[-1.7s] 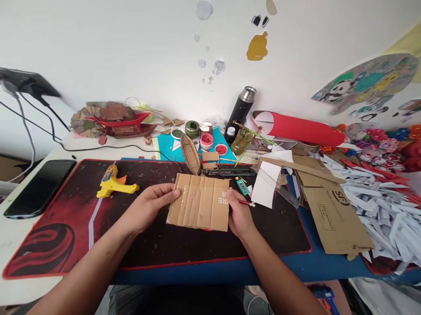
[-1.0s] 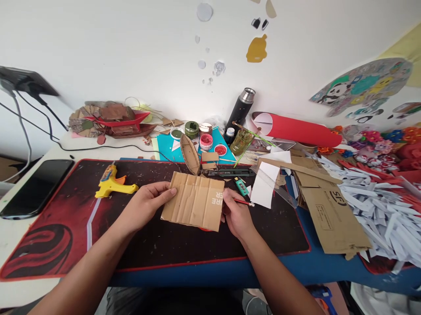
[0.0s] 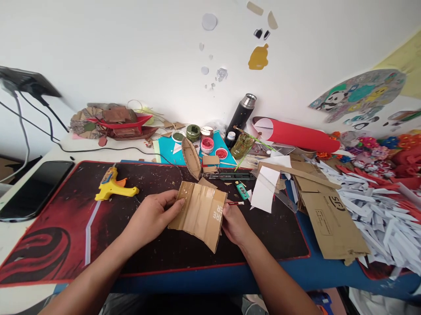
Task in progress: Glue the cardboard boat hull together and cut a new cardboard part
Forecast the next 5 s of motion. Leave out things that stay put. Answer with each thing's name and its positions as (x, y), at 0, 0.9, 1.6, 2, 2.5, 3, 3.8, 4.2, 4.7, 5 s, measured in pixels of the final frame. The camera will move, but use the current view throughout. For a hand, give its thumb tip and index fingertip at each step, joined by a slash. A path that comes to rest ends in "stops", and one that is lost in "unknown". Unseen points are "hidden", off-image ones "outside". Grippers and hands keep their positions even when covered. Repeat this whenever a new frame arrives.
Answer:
creased brown cardboard piece with white letters: (199, 214) (199, 210) (198, 211) (198, 209) (198, 210) (198, 211) (193, 211) (192, 208) (194, 213) (192, 213)
red pencil: (233, 203) (225, 195) (226, 197) (227, 196) (228, 195) (228, 195) (234, 206) stops
left hand: (186, 200)/(174, 214) (192, 203)/(190, 212) (192, 203)/(188, 212) (192, 200)/(191, 208) (193, 201)/(190, 210) (192, 201)/(189, 211) (177, 206)/(183, 201) (176, 192)/(175, 201) (182, 202)/(180, 206) (183, 200)/(183, 201)
right hand: (222, 204)/(205, 206) (205, 202)/(204, 207) (208, 203)/(204, 207) (205, 203)/(203, 207) (204, 204)/(204, 206) (207, 204)/(203, 206) (213, 195)/(205, 199) (214, 198)/(205, 199) (216, 197)/(210, 207) (213, 197)/(208, 207)

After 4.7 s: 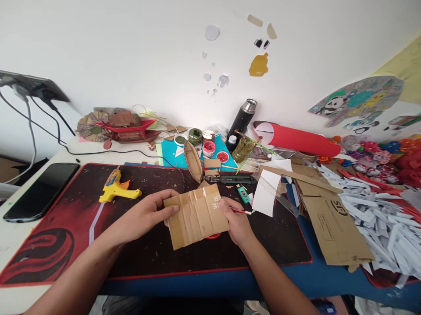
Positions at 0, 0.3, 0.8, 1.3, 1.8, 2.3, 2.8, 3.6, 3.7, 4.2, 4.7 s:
creased brown cardboard piece with white letters: (196, 215) (194, 215) (190, 212) (184, 210) (177, 177) (177, 174) (176, 173) (170, 168) (169, 168) (163, 134) (146, 135)
red pencil: (237, 211) (235, 211) (228, 214) (227, 214) (229, 203) (227, 197) stops
scissors with red and yellow handles: (212, 236) (212, 236) (212, 236) (212, 236) (212, 236) (193, 217) (191, 221) (187, 246) (183, 252) (184, 217) (164, 184)
left hand: (184, 204)/(182, 208) (185, 202)/(186, 203) (183, 198)/(182, 200) unknown
right hand: (218, 200)/(212, 210) (215, 200)/(209, 210) (209, 203)/(211, 216) (208, 204)/(208, 213) (230, 199)/(218, 192) (209, 223)/(205, 210) (210, 227)/(201, 220) (200, 251)/(195, 236) (199, 256)/(193, 242) (210, 208)/(189, 209) (197, 187)/(179, 186)

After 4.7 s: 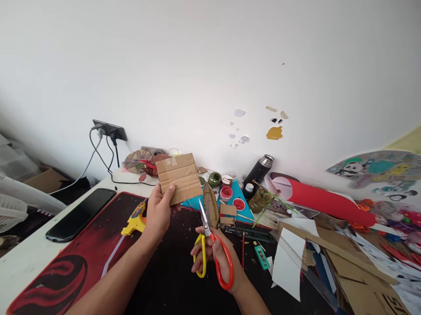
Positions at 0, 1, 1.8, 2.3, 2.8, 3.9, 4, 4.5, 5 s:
creased brown cardboard piece with white letters: (180, 179) (199, 193) (199, 194) stops
scissors with red and yellow handles: (209, 241) (218, 248) (217, 246) (216, 246) (216, 246) (217, 246) stops
left hand: (177, 183)/(174, 185) (195, 197)/(190, 196) (196, 199)/(191, 199) stops
right hand: (217, 238)/(197, 232) (204, 247)/(198, 240) stops

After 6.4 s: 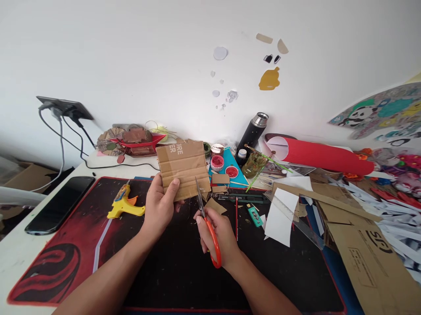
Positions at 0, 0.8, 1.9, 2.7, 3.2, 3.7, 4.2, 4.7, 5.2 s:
creased brown cardboard piece with white letters: (184, 170) (183, 170) (188, 172) (189, 179) (188, 179) (189, 180) (191, 181) (191, 182) (195, 184)
left hand: (179, 178)/(176, 178) (181, 178)/(175, 179) (184, 177)/(182, 173) (185, 177)/(183, 173) (187, 177)/(183, 176) (188, 178)/(183, 177) (190, 179)/(184, 177) (190, 179)/(185, 177) (193, 182)/(188, 180)

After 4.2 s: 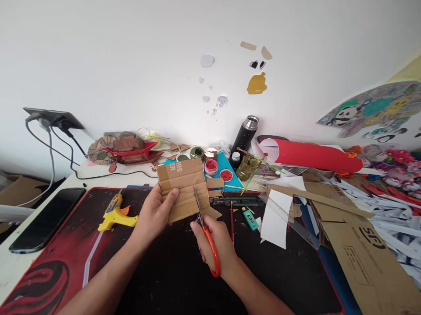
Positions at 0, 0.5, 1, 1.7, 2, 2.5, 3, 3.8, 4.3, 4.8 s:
creased brown cardboard piece with white letters: (184, 188) (184, 189) (188, 190) (186, 193) (180, 197) (180, 200) (180, 200) (178, 200) (179, 203) (181, 206)
left hand: (182, 186)/(177, 184) (182, 186)/(178, 183) (185, 189)/(181, 187) (180, 185)/(181, 183) (172, 181)/(173, 181) (173, 182)/(174, 183) (174, 183)/(174, 183) (172, 183)/(173, 184) (174, 184)/(175, 186) (177, 186)/(177, 188)
right hand: (191, 221)/(198, 236) (190, 222)/(196, 235) (189, 223)/(192, 229) (190, 222)/(197, 234) (186, 226)/(192, 236) (183, 230)/(189, 235) (187, 229)/(191, 237) (181, 234)/(186, 235) (180, 236)/(187, 237) unknown

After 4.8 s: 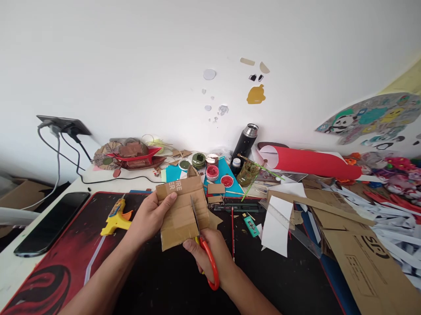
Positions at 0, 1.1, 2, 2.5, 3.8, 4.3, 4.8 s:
creased brown cardboard piece with white letters: (183, 211) (184, 207) (160, 191) (183, 210) (173, 203) (180, 211) (184, 212)
scissors with red and yellow handles: hidden (200, 239) (205, 234) (215, 230) (195, 243) (197, 241) (202, 240)
left hand: (180, 191)/(179, 193) (181, 190)/(178, 193) (152, 178)/(152, 178) (179, 193)/(179, 196) (170, 187)/(169, 187) (178, 191)/(179, 192) (183, 193)/(183, 193)

